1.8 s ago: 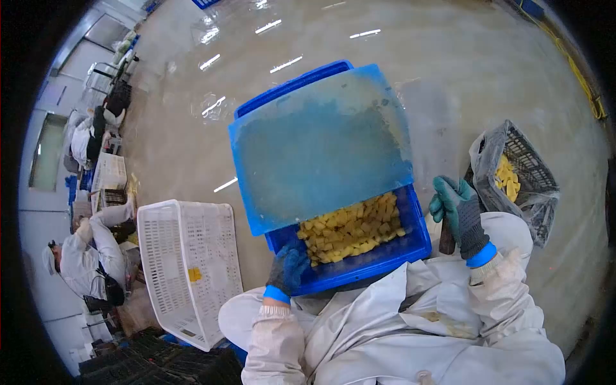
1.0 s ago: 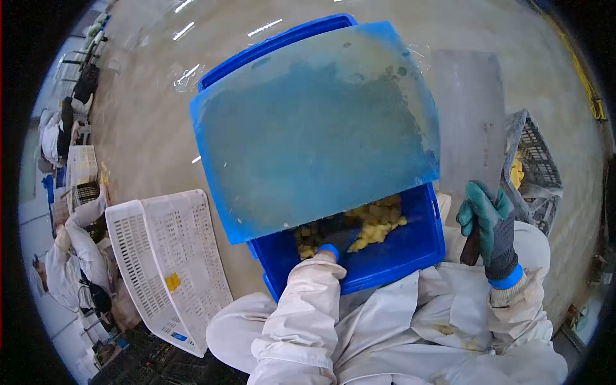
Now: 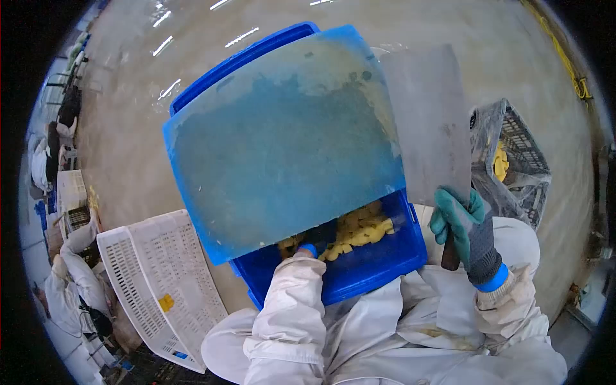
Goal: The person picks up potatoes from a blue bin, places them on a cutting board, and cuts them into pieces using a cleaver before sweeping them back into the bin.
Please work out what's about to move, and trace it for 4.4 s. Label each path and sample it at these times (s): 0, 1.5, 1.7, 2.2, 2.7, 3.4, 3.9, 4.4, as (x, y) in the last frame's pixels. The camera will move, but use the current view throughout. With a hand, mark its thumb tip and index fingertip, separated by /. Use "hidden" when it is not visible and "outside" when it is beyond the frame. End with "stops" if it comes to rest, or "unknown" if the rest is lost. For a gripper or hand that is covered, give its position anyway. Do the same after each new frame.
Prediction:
steel cleaver: (431, 140) (420, 136) (418, 132) (426, 136) (426, 143) (416, 136) stops
blue cutting board: (286, 144) (286, 144) (286, 144) (286, 144) (286, 144) (286, 144) (279, 147) (298, 190)
left hand: (338, 222)/(335, 212) (274, 260)/(291, 248) (272, 273)/(274, 262) (291, 264)/(288, 246) (320, 233)/(316, 221) (311, 274)/(325, 265) (274, 220)/(287, 209) (303, 283)/(309, 265)
right hand: (442, 196)/(436, 194) (449, 207)/(439, 204) (448, 205)/(438, 203) (448, 204)/(440, 198) (442, 195)/(434, 194) (449, 203)/(441, 205) (446, 199)/(437, 197) (451, 202)/(442, 199)

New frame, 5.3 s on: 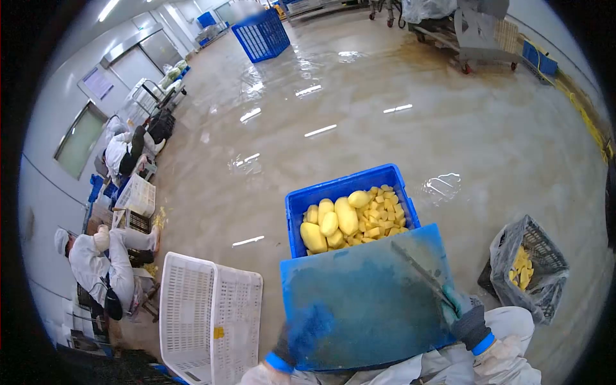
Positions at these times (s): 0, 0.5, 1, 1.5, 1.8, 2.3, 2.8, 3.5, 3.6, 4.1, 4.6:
bunch of four peeled potatoes: (340, 213) (340, 213) (339, 215) (348, 215) (349, 197) (338, 280) (348, 294) (354, 295) stops
short peeled potato: (335, 238) (335, 238) (335, 238) (335, 238) (335, 238) (335, 238) (335, 238) (390, 219) (412, 240) (402, 274) (404, 275)
large peeled potato: (313, 238) (313, 238) (313, 238) (313, 238) (313, 238) (313, 238) (313, 238) (318, 238) (321, 234) (311, 285) (311, 291)
left hand: (313, 313)/(325, 310) (339, 227)/(320, 206) (330, 217)/(325, 208) (346, 221)/(345, 202) (346, 208)/(346, 188) (331, 275)/(319, 262) (323, 307)/(309, 289) (338, 245)/(314, 225) (333, 237)/(311, 219) (319, 291)/(306, 262) (324, 218)/(310, 203)
right hand: (445, 309)/(447, 290) (406, 264)/(408, 241) (354, 206)/(354, 200) (354, 197)/(350, 194) (357, 184)/(354, 176) (350, 271)/(347, 254) (362, 258)/(353, 239) (389, 231)/(388, 213) (411, 249)/(407, 227) (400, 262)/(396, 246) (443, 280)/(443, 263)

